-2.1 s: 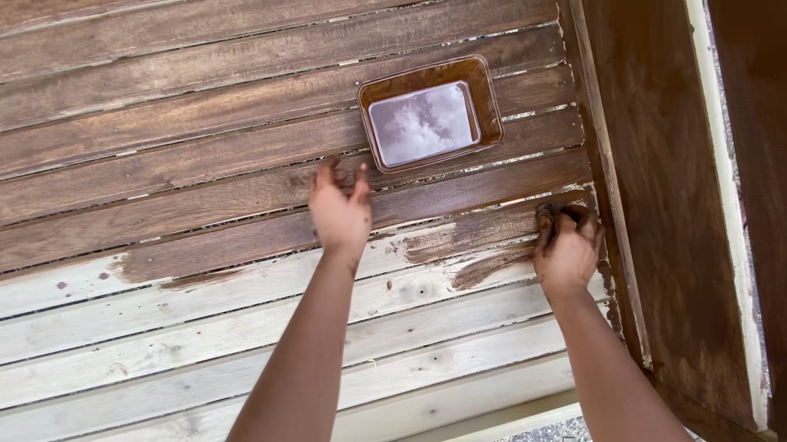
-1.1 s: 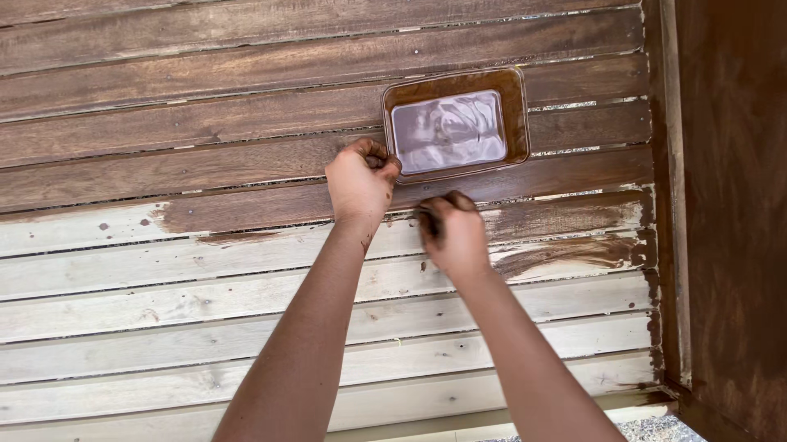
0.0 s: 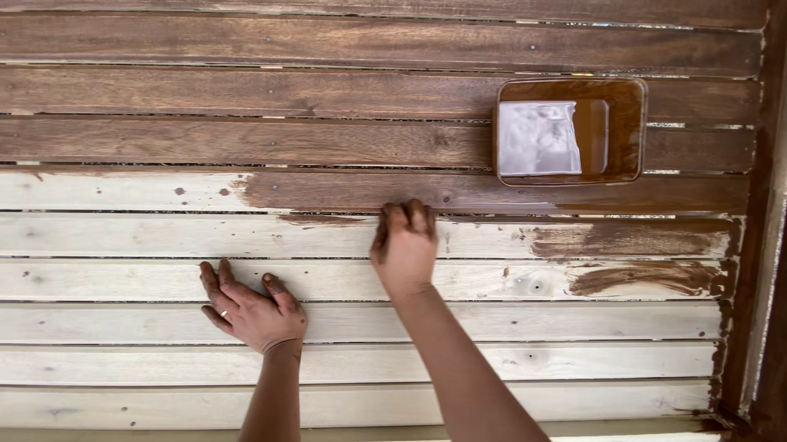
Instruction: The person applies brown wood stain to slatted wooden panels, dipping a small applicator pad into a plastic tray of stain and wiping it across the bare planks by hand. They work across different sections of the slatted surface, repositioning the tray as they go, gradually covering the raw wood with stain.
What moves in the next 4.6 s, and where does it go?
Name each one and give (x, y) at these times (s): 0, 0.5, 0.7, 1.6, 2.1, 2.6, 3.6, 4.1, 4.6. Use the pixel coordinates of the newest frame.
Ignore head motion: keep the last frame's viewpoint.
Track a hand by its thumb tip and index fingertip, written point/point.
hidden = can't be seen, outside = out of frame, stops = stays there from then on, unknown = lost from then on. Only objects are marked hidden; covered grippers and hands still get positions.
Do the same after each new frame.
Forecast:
stain-soaked applicator pad: (396, 217) (263, 217) (419, 234) (270, 260) (401, 271) (364, 241) (265, 245) (547, 249) (484, 230)
left hand: (264, 270)/(217, 257) (260, 273)/(215, 258) (243, 277)/(201, 259) (252, 278)/(214, 259) (259, 282)/(221, 262) (271, 275)/(234, 257) (299, 273)/(248, 258) (288, 272)/(252, 251) (310, 281)/(269, 256)
right hand: (385, 210)/(379, 196) (257, 216)/(248, 198) (409, 222)/(413, 210) (264, 270)/(245, 253) (393, 266)/(390, 259) (341, 233)/(334, 222) (257, 256)/(241, 237) (540, 243)/(545, 238) (481, 226)/(478, 212)

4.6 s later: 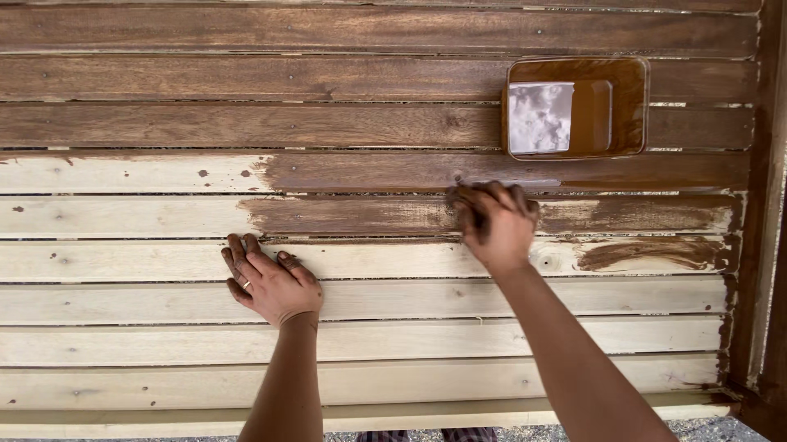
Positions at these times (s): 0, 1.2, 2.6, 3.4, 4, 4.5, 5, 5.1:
stain-soaked applicator pad: (470, 205) (477, 224) (558, 109) (681, 221) (660, 230) (361, 242) (434, 214) (320, 211)
left hand: (288, 262)/(245, 236) (408, 241)/(377, 212) (408, 243)/(380, 215) (407, 242)/(379, 213) (401, 248)/(367, 220) (307, 283)/(276, 258) (225, 268)/(202, 239) (202, 264)/(176, 238)
right hand: (466, 201)/(463, 186) (475, 226)/(466, 215) (579, 120)/(568, 98) (678, 229)/(692, 216) (648, 229)/(658, 214) (368, 253)/(362, 238) (429, 203)/(443, 202) (314, 223)/(316, 196)

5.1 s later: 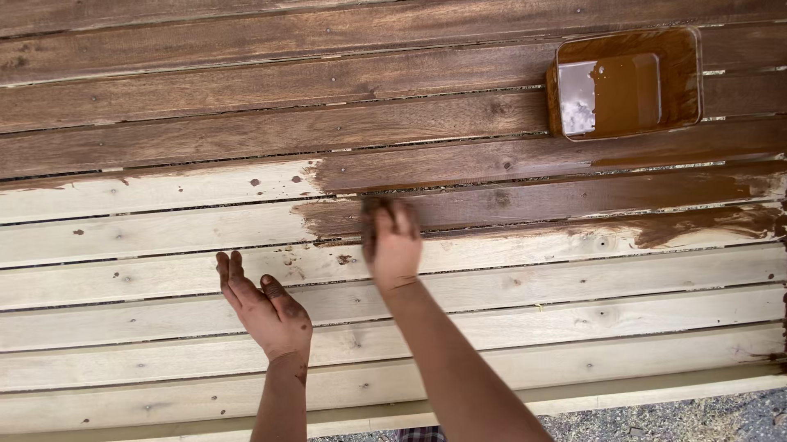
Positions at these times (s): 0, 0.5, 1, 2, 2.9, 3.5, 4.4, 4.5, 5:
stain-soaked applicator pad: (376, 214) (533, 191) (314, 225) (689, 208) outside (715, 175) outside outside outside
left hand: (264, 279)/(235, 254) (264, 263)/(240, 238) (258, 262)/(234, 234) (526, 215)/(515, 177) (626, 198)/(613, 162) (646, 205)/(632, 171) (642, 202)/(627, 168) stops
right hand: (371, 227)/(372, 199) (534, 191)/(530, 174) (324, 241)/(306, 217) (693, 224)/(701, 198) outside (742, 172)/(757, 156) outside outside (772, 164)/outside

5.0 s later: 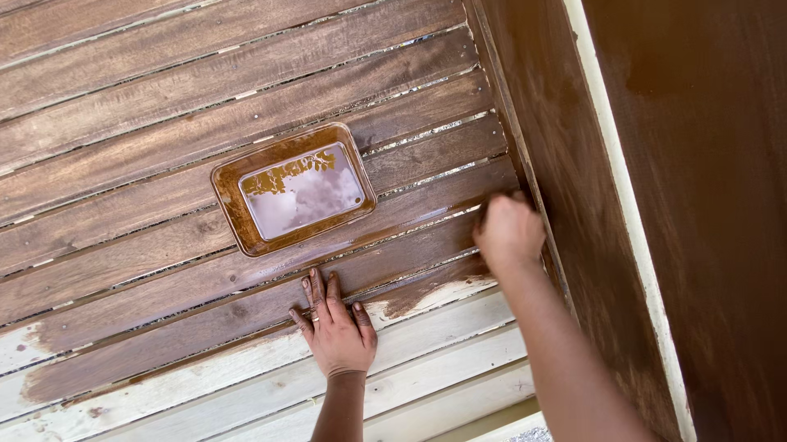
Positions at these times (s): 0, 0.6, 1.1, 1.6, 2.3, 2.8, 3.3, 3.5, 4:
clear plastic stain tray: (293, 189) (293, 189) (293, 189) (293, 189) (259, 216) (142, 331) outside outside outside
stain-soaked applicator pad: (494, 209) (517, 236) (524, 266) (368, 313) (228, 383) (296, 392) outside outside outside
left hand: (354, 306)/(330, 275) (351, 307)/(327, 276) (349, 312)/(323, 283) (236, 263)/(216, 252) (183, 296)/(174, 301) (71, 437)/(63, 440) outside outside outside
right hand: (480, 229)/(492, 221) (521, 250)/(522, 241) (509, 280)/(527, 256) (371, 319)/(368, 291) (227, 394)/(201, 372) (291, 392)/(288, 371) outside outside outside

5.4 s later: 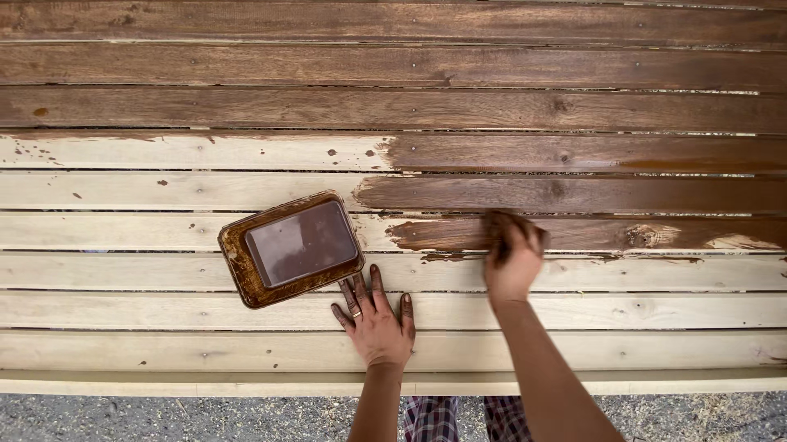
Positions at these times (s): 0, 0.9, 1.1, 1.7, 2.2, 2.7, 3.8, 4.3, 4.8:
stain-soaked applicator pad: (500, 231) (404, 234) (544, 239) (494, 238) outside outside outside (786, 226) outside
left hand: (405, 296)/(369, 265) (409, 292)/(373, 260) (409, 288)/(375, 259) (422, 283)/(387, 253) (498, 276)/(457, 255) (590, 259)/(552, 242) stops
right hand: (497, 225)/(494, 202) (413, 262)/(396, 233) (554, 258)/(539, 240) (495, 263)/(477, 238) outside outside outside outside outside

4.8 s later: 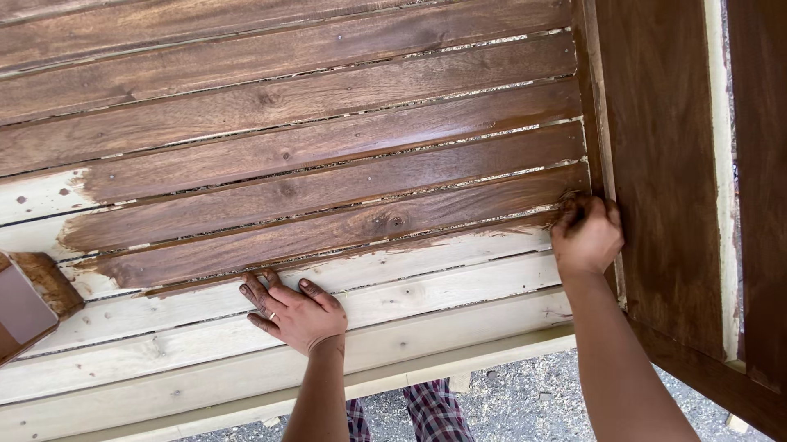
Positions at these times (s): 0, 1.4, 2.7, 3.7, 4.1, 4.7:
stain-soaked applicator pad: (573, 211) (408, 222) outside (189, 317) (417, 280) (390, 284)
left hand: (299, 281)/(265, 273) (301, 282)/(263, 270) outside (146, 389)/(113, 356) (149, 375)/(112, 346) (197, 356)/(159, 324)
right hand: (557, 210)/(567, 203) (406, 226)/(412, 196) outside (197, 330)/(178, 309) (411, 273)/(419, 268) (407, 306)/(389, 292)

